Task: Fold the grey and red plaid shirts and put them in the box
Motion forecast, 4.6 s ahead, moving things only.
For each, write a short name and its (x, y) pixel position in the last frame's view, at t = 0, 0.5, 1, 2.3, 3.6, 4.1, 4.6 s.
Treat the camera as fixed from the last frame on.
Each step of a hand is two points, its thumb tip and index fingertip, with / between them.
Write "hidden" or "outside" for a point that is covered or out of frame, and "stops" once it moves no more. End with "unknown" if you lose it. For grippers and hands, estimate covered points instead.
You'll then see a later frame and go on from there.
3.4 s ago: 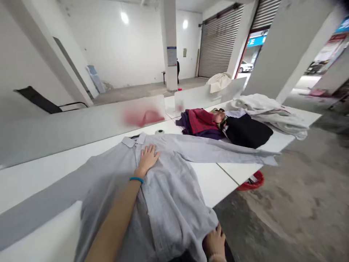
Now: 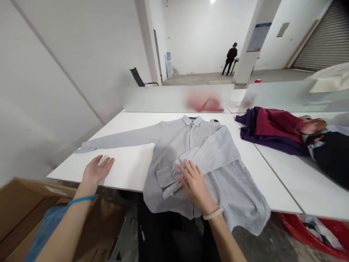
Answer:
grey button-up shirt: (194, 166) (191, 164) (190, 162) (191, 163) (194, 173) (192, 162) (190, 150)
left hand: (101, 158)/(103, 157) (89, 136)/(89, 135) (128, 119)/(126, 116) (160, 148)/(164, 145) (155, 208)/(155, 201) unknown

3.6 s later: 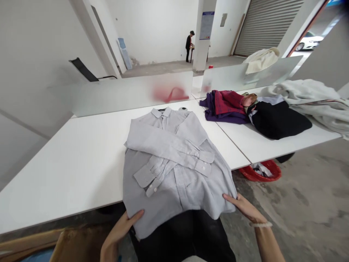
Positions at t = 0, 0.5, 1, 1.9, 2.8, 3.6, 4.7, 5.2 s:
grey button-up shirt: (173, 164) (169, 154) (165, 144) (170, 167) (173, 168) (153, 160) (147, 172) (145, 180)

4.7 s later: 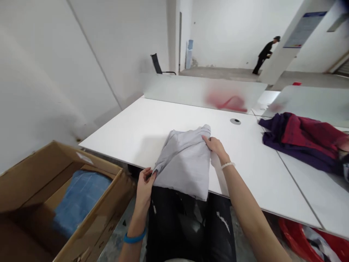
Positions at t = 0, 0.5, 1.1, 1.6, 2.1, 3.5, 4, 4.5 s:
grey button-up shirt: (184, 162) (183, 167) (108, 154) (23, 207) (72, 207) hidden hidden hidden
red plaid shirt: (314, 136) (314, 136) (314, 136) (314, 136) (314, 136) (314, 136) (322, 114) (332, 86)
left hand: (155, 172)/(151, 170) (170, 146)/(162, 139) (79, 164)/(82, 157) outside outside unknown
right hand: (203, 136)/(208, 141) (195, 134)/(198, 137) (111, 132)/(118, 126) (32, 169)/(32, 161) (64, 184)/(62, 174) (243, 175)/(239, 171) unknown

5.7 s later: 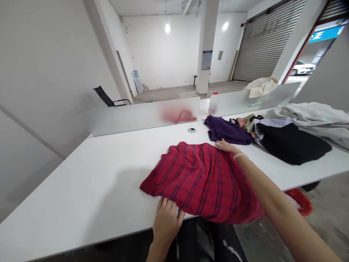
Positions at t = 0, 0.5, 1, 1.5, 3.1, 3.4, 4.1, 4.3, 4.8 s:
red plaid shirt: (202, 180) (199, 181) (184, 172) (175, 166) (172, 188) (171, 167) (178, 167) (189, 176) (186, 177)
right hand: (216, 144)/(216, 141) (233, 185)/(232, 174) (207, 167)/(207, 159) (193, 142)/(191, 143) (184, 170)/(181, 167) (179, 154)/(174, 150) (228, 184)/(224, 185) (262, 216)/(255, 215) (213, 199)/(208, 192)

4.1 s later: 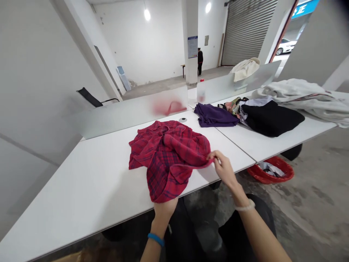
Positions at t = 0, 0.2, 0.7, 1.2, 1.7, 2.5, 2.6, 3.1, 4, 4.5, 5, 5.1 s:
red plaid shirt: (169, 154) (179, 160) (176, 162) (171, 174) (173, 166) (174, 163) (174, 163) (175, 164) (173, 166) (174, 165) (176, 168) (176, 170)
left hand: (174, 191)/(173, 180) (172, 199)/(175, 199) (157, 170)/(152, 164) (137, 227)/(141, 219) (167, 190)/(167, 179) (173, 191)/(176, 188) (164, 189)/(167, 186) (183, 205)/(185, 198) (188, 202)/(186, 190) (190, 203)/(187, 188) (176, 177)/(181, 173) (172, 168)/(176, 164)
right hand: (214, 161)/(210, 163) (244, 183)/(239, 183) (204, 176)/(199, 172) (204, 179)/(201, 173) (226, 182)/(221, 183) (203, 188)/(206, 190) (207, 189)/(209, 194) (202, 189)/(203, 194) (210, 194)/(209, 189) (212, 192)/(206, 188) (201, 205)/(197, 197) (201, 207)/(198, 200)

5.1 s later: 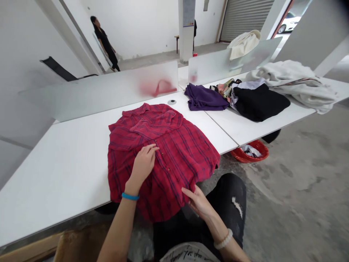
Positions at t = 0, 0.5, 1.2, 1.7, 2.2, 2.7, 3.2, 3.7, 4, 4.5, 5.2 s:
red plaid shirt: (160, 154) (160, 154) (142, 155) (140, 154) (147, 151) (157, 153) (154, 151) (152, 150) (151, 152) (148, 150) (147, 148)
left hand: (155, 152)/(160, 148) (114, 133)/(117, 132) (94, 151)/(82, 142) (55, 160)/(56, 154) (86, 159)/(84, 154) (130, 141)/(125, 134) (129, 124)/(126, 119) (123, 125)/(124, 124) (119, 135)/(124, 130) (118, 200)/(119, 183) (82, 192)/(86, 188)
right hand: (182, 187)/(180, 181) (183, 185)/(183, 182) (114, 164)/(111, 160) (147, 101)/(149, 106) (190, 105)/(184, 104) (184, 131)/(183, 125) (174, 120)/(175, 115) (174, 119)/(174, 114) (175, 124)/(175, 119) (184, 147)/(180, 140) (195, 160)/(188, 160)

